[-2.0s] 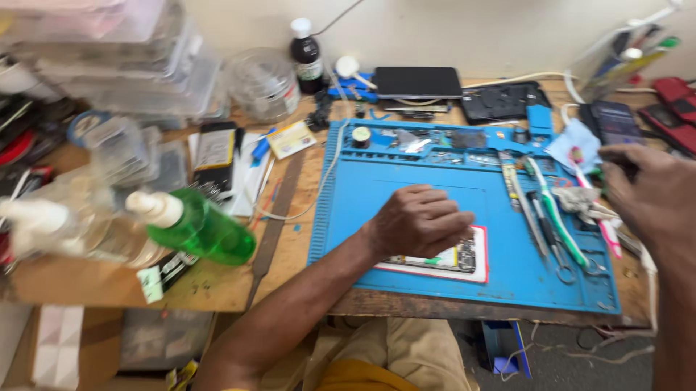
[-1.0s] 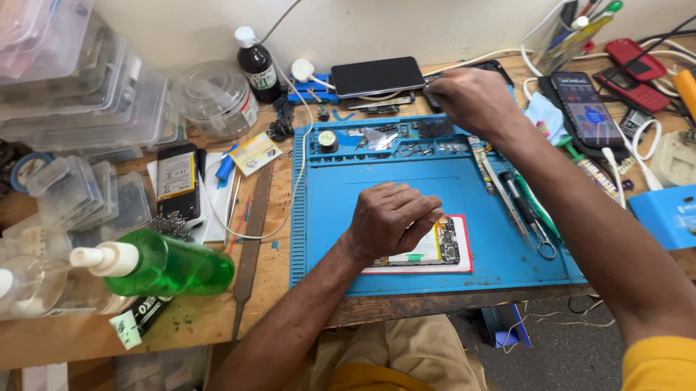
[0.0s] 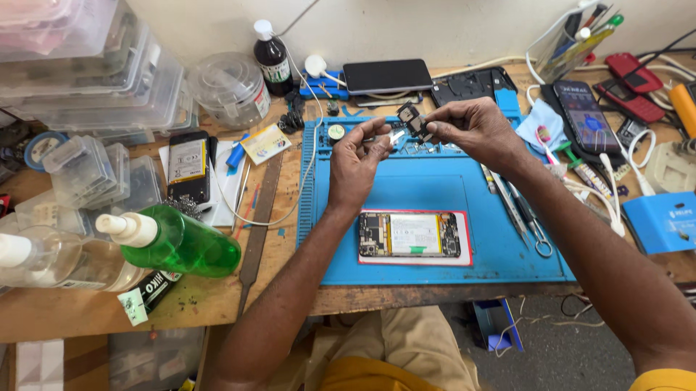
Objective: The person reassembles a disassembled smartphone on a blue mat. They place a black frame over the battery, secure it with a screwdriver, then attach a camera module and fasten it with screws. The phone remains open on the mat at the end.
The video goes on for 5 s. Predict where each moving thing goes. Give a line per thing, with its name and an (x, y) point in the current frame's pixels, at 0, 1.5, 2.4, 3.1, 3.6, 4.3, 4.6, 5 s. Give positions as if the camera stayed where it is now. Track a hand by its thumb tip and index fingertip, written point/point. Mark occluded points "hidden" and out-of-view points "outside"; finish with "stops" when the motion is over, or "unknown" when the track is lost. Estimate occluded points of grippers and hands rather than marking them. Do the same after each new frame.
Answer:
small black plastic phone cover module: (415, 122) (441, 192) (453, 231) (445, 242) (446, 247) (483, 247) (475, 242) (459, 215)
left hand: (388, 139)/(384, 118) (431, 200)/(433, 194) (424, 277)/(428, 216) (417, 278)/(428, 221) (417, 276)/(427, 221) (448, 238)/(447, 223) (457, 255)/(463, 245) (447, 224)/(445, 222)
right hand: (432, 129)/(424, 122) (460, 198)/(452, 189) (457, 219)/(450, 207) (449, 225)/(443, 216) (444, 236)/(439, 221) (494, 225)/(492, 222) (497, 222)/(495, 218) (466, 229)/(468, 209)

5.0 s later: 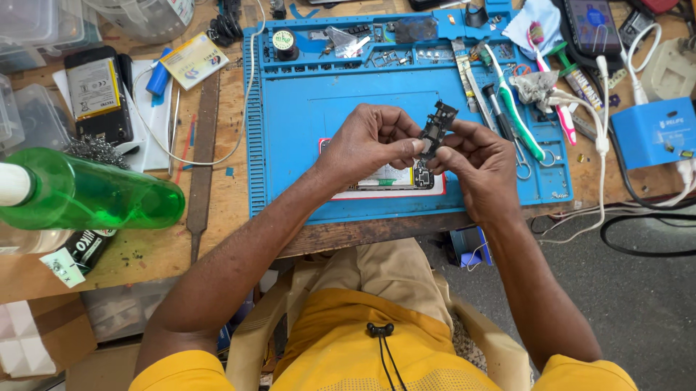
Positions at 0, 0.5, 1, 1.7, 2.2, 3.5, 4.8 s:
small black plastic phone cover module: (435, 133) (428, 138) (424, 148) (436, 164) (424, 167) (424, 168) (418, 154)
left hand: (421, 144)/(420, 142) (418, 135)/(420, 127) (412, 124)/(417, 121) (398, 205)/(402, 143) (397, 202)/(402, 142) (398, 206)/(410, 139) (424, 140)/(415, 138)
right hand: (443, 149)/(445, 126) (431, 156)/(432, 129) (418, 193)/(446, 116) (437, 196)/(435, 140) (429, 196)/(425, 151) (440, 188)/(443, 156) (479, 155)/(481, 132)

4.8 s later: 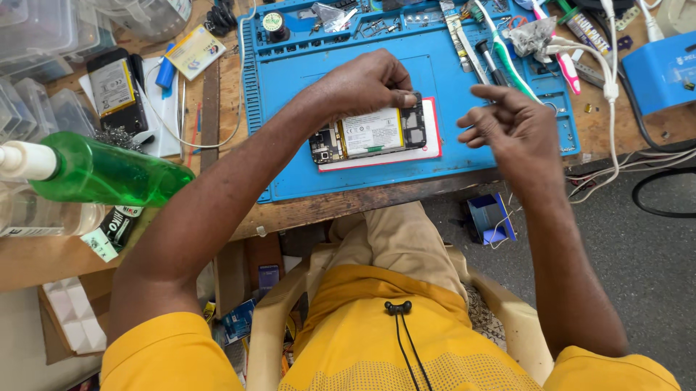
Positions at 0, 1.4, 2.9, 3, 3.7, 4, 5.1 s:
black and silver precision screwdriver: (494, 70) (522, 55) (487, 100) (486, 102) (482, 104) (481, 104) (434, 107)
left hand: (418, 105)/(410, 106) (413, 187)/(413, 141) stops
right hand: (472, 113)/(473, 90) (511, 70)/(507, 54) (476, 106)/(537, 58) (474, 109)/(534, 63) (470, 112)/(524, 65) (468, 113)/(524, 67) (429, 120)/(431, 73)

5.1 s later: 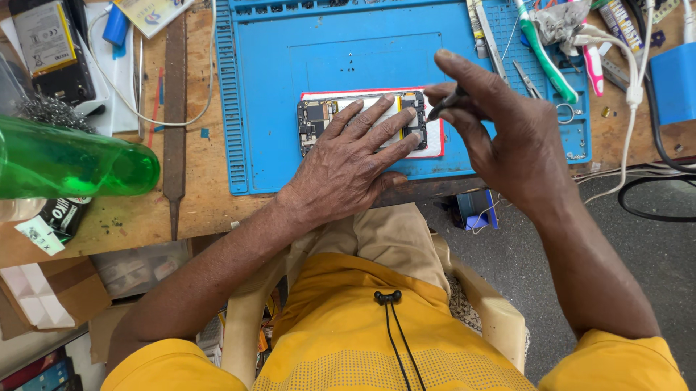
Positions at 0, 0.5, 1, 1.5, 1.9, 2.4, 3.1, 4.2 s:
black and silver precision screwdriver: (448, 102) (447, 94) (454, 92) (456, 94) (457, 92) (484, 81) (396, 1) (490, 68)
left hand: (404, 185)/(417, 137) (398, 182)/(415, 137) (403, 182)/(417, 137) (404, 184)/(415, 138) (402, 181)/(414, 139) (406, 176)/(416, 129) (410, 181)/(417, 132) (400, 136)/(407, 106)
right hand: (438, 114)/(450, 61) (431, 101)/(457, 50) (428, 103)/(462, 47) (433, 110)/(467, 51) (438, 111)/(467, 52) (459, 86)/(519, 30) (383, 9)/outside (470, 65)/(533, 14)

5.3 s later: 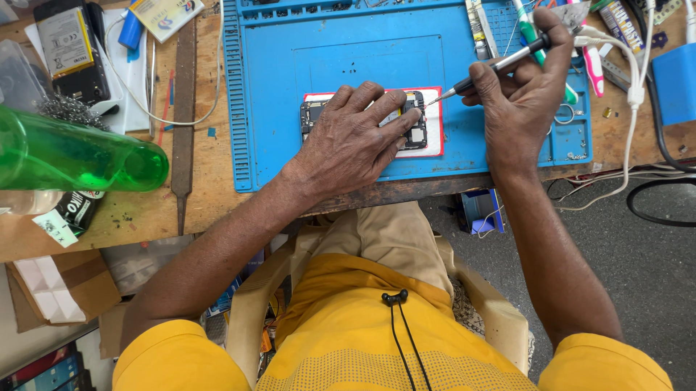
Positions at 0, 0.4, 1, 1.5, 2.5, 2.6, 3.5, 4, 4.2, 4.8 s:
black and silver precision screwdriver: (490, 72) (490, 72) (457, 87) (451, 75) (434, 77) (442, 73) (460, 60) (388, 12) (380, 17) (485, 77)
left hand: (400, 139)/(410, 112) (399, 139)/(404, 111) (402, 157)/(409, 111) (397, 153)/(408, 112) (393, 151)/(406, 107) (393, 152)/(406, 109) (399, 149)/(410, 106) (311, 146)/(298, 112) (310, 145)/(297, 111) (375, 159)/(373, 123)
right hand: (471, 67)/(534, 25) (467, 80)/(534, 28) (441, 95)/(474, 52) (421, 80)/(449, 28) (418, 94)/(427, 36) (419, 83)/(443, 23) (446, 65)/(479, 8) (379, 17)/outside (371, 22)/outside (468, 74)/(538, 28)

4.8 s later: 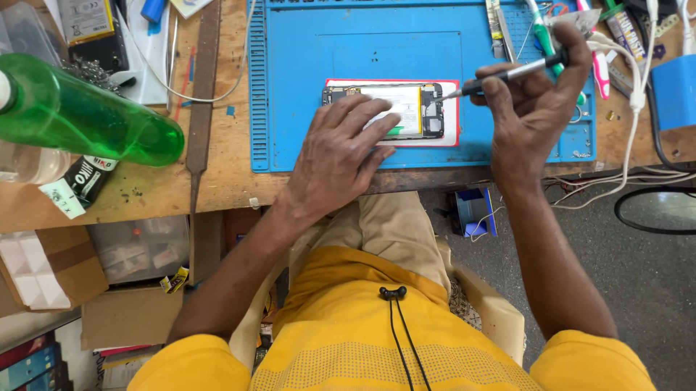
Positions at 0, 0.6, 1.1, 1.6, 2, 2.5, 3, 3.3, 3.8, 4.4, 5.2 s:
black and silver precision screwdriver: (502, 77) (496, 86) (506, 75) (499, 80) (497, 80) (501, 82) (496, 78) (459, 63) (452, 64) (453, 61) (455, 58)
left hand: (393, 150)/(394, 114) (407, 145)/(408, 113) (414, 162)/(420, 110) (413, 166)/(421, 114) (421, 161)/(423, 106) (414, 149)/(415, 97) (418, 161)/(420, 102) (412, 169)/(417, 111) (413, 164)/(418, 108) (407, 176)/(426, 126) (402, 175)/(428, 122)
right hand: (487, 74)/(557, 33) (481, 87)/(547, 44) (494, 73)/(556, 39) (487, 80)/(548, 39) (485, 80)/(547, 39) (483, 85)/(549, 48) (468, 88)/(526, 44) (444, 80)/(462, 24) (434, 66)/(464, 12) stops

